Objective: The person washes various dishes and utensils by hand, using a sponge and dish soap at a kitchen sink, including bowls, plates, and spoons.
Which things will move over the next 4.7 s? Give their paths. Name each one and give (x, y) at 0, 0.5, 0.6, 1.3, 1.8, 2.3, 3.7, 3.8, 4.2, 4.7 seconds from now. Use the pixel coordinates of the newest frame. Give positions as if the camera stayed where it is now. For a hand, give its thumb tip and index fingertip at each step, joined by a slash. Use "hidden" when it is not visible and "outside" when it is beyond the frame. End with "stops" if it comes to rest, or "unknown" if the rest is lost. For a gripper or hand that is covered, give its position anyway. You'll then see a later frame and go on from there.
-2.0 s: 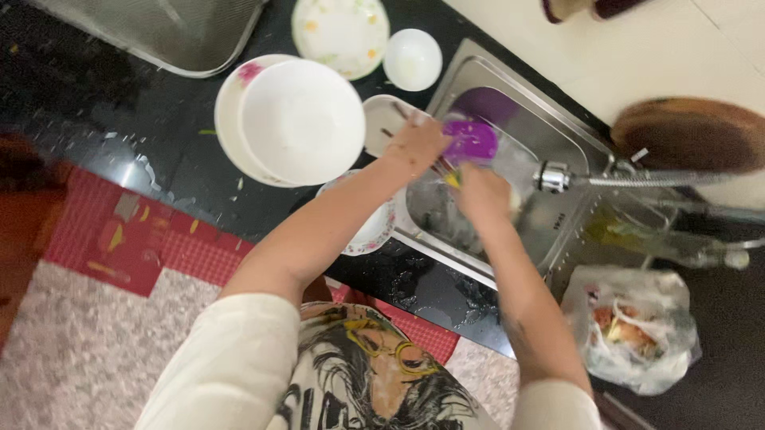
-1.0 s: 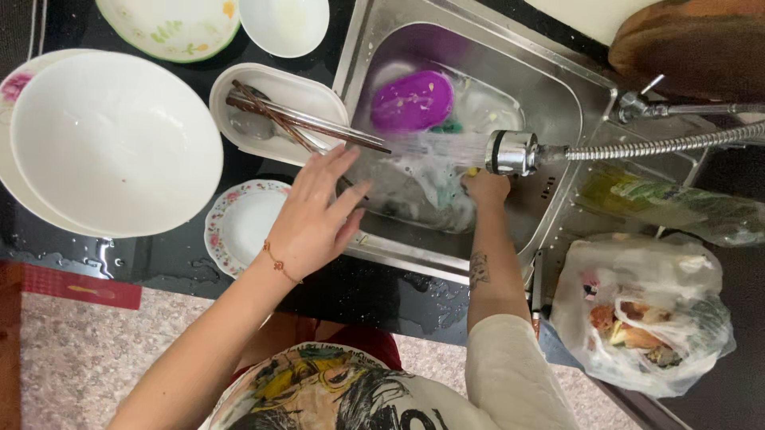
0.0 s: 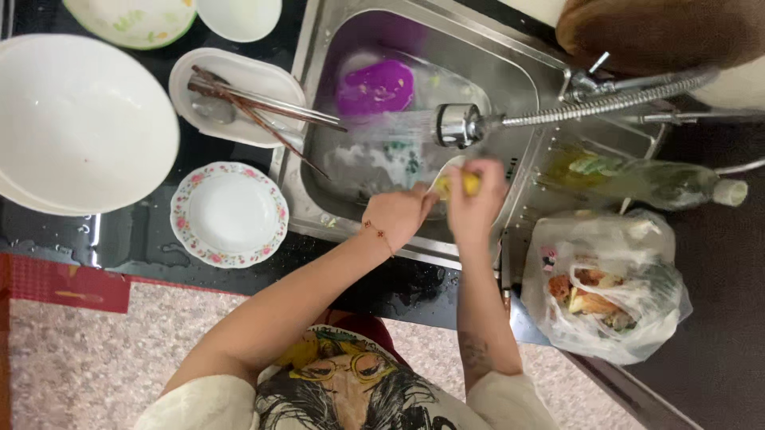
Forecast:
yellow sponge: (459, 184) (449, 176) (446, 173) (450, 174) (390, 214) (380, 176) (444, 208) (449, 212) (447, 211) (425, 204)
white rice paddle: (445, 177) (425, 191) (420, 185) (415, 189) (386, 181) (255, 213) (226, 215) stops
metal spoon: hidden hidden hidden hidden hidden hidden (443, 171) (444, 180) (420, 166) hidden
left hand: (435, 204)/(421, 202) (412, 216)/(403, 223) (403, 209)/(396, 217) (388, 220)/(386, 229) (361, 222)/(363, 244) (235, 248)/(223, 234) (436, 186)/(437, 171) (442, 188)/(441, 180) (423, 183)/(418, 178) (431, 212)/(434, 206)
right hand: (457, 173)/(478, 173) (434, 155)/(436, 170) (458, 151)/(443, 158) (477, 156)/(449, 162) (391, 184)/(388, 189) (388, 188)/(378, 153) (452, 168)/(453, 169) (456, 175)/(460, 177) (460, 184)/(457, 190) (413, 207)/(423, 188)

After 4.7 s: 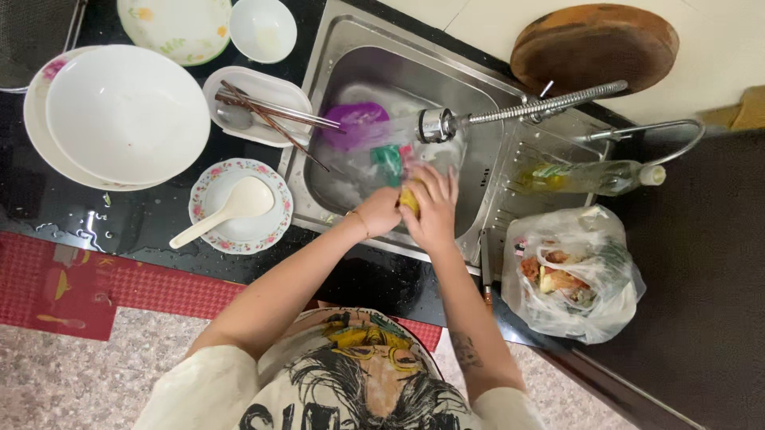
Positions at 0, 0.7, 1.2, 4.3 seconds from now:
yellow sponge: (409, 199) (408, 183) (439, 165) (364, 154)
left hand: (415, 210)/(417, 207) (403, 204)/(401, 206) (404, 195)/(404, 192) (329, 148)/(333, 116)
right hand: (399, 201)/(406, 185) (405, 182)/(403, 175) (441, 151)/(432, 152) (363, 172)/(364, 156)

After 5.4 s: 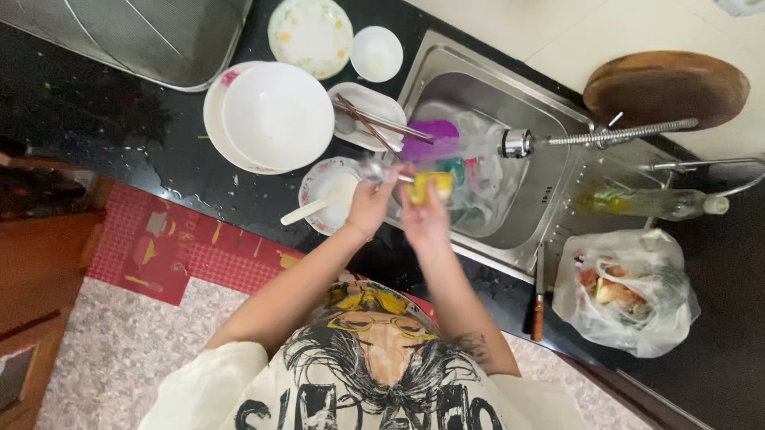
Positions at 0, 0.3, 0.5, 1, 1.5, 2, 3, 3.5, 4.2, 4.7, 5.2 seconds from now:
yellow sponge: (432, 186) (457, 199) (476, 205) (424, 201) (446, 209) (512, 210) (488, 215) (477, 217) (507, 204) (474, 216) (479, 224)
metal spoon: (388, 174) (335, 142) (355, 181) (361, 194) stops
metal spoon: hidden hidden hidden hidden hidden (481, 206) (496, 207) (504, 207) (346, 184) (343, 182) (349, 181)
left hand: (397, 173)/(401, 184) (347, 155)/(358, 163) (347, 188)/(342, 191) (343, 208)/(345, 199) (409, 213)/(404, 200) (478, 204)/(482, 207) (514, 213)/(510, 208) (468, 215)/(466, 213) (316, 205)/(315, 199) (314, 207)/(301, 194) (356, 199)/(355, 190)
right hand: (434, 180)/(429, 178) (452, 195)/(455, 192) (467, 216)/(463, 202) (426, 215)/(431, 193) (449, 215)/(448, 203) (511, 206)/(524, 205) (486, 220)/(488, 218) (472, 210)/(477, 206) (498, 209)/(507, 194) (480, 223)/(469, 198) (484, 231)/(488, 230)

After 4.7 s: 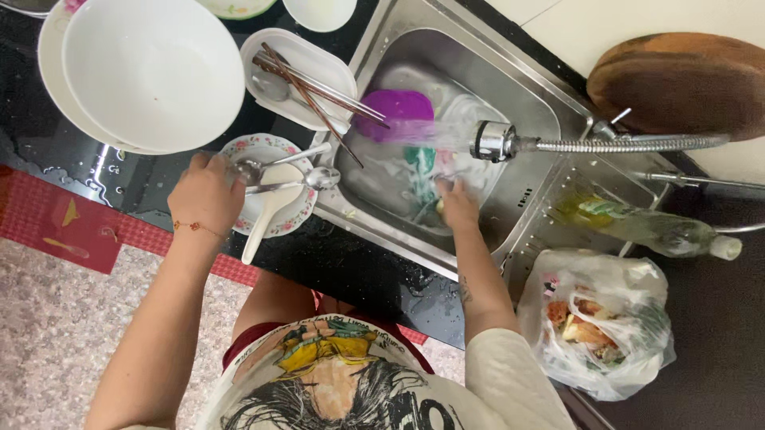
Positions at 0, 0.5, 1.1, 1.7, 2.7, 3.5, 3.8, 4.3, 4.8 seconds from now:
yellow sponge: (441, 207) (446, 217) (458, 213) (471, 219) (475, 198) (459, 207) (424, 209) (411, 218) (410, 161)
pair of metal spoons: hidden (429, 201) (462, 200) (448, 218) (441, 217) (436, 229) (417, 181) (389, 151) (300, 184)
left hand: (238, 190)/(223, 171) (286, 188)/(284, 177) (454, 211)/(433, 219) (440, 224)/(441, 240) (448, 213)/(446, 232) (447, 213)/(435, 201) (428, 183)/(432, 192) (402, 159)/(414, 177) (290, 208)/(289, 190)
right hand: (447, 215)/(439, 185) (451, 225)/(455, 225) (466, 225)/(463, 206) (449, 226)/(478, 200) (470, 169)/(467, 185) (443, 189)/(448, 196) (410, 226)/(432, 192) (397, 228)/(405, 204) (404, 173)/(412, 153)

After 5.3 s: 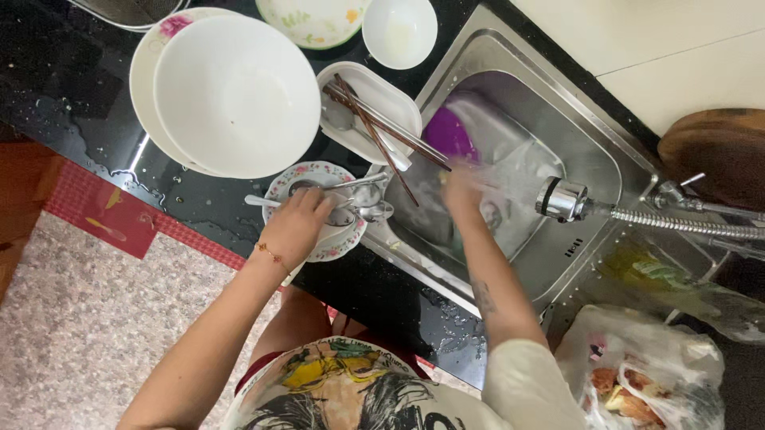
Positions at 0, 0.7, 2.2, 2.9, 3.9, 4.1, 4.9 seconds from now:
yellow sponge: (443, 178) (558, 275) (542, 252) (490, 260) (586, 268) stops
purple plastic lid: (451, 137) (514, 269) (513, 271) (492, 267) outside (363, 24) (363, 24)
green and pink cloth: (476, 199) (476, 199) (476, 199) (476, 199) (459, 195) (463, 205) (505, 213)
left hand: (320, 220)/(328, 212) (503, 264)/(486, 217) (488, 244)/(482, 231) (451, 232)/(466, 228) outside unknown
right hand: (454, 179)/(466, 160) (529, 270)/(533, 256) (507, 240)/(552, 237) (477, 254)/(484, 241) (450, 225)/(463, 199) (459, 213)/(464, 210) (527, 191)/(503, 191)

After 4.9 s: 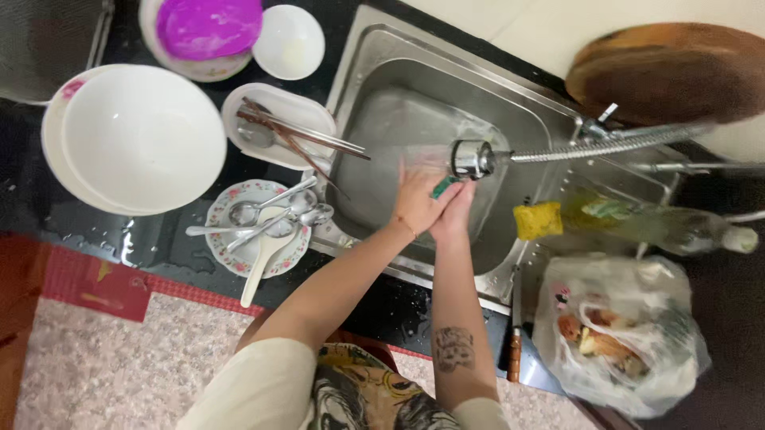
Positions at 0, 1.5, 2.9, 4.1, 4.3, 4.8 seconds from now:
green and pink cloth: (443, 186) (422, 154) (616, 160) stops
round metal sink strainer: hidden hidden hidden (418, 150) (424, 166) (422, 144)
left hand: (463, 187)/(457, 182) (445, 145)/(438, 171) (423, 207)/(413, 198) (418, 158)/(426, 140) (430, 167)/(431, 162) (431, 142)/(430, 127)
right hand: (462, 160)/(441, 166) (436, 171)/(424, 179) (435, 206)/(438, 197) (446, 211)/(450, 202) (441, 190)/(444, 186) (432, 181)/(438, 169)

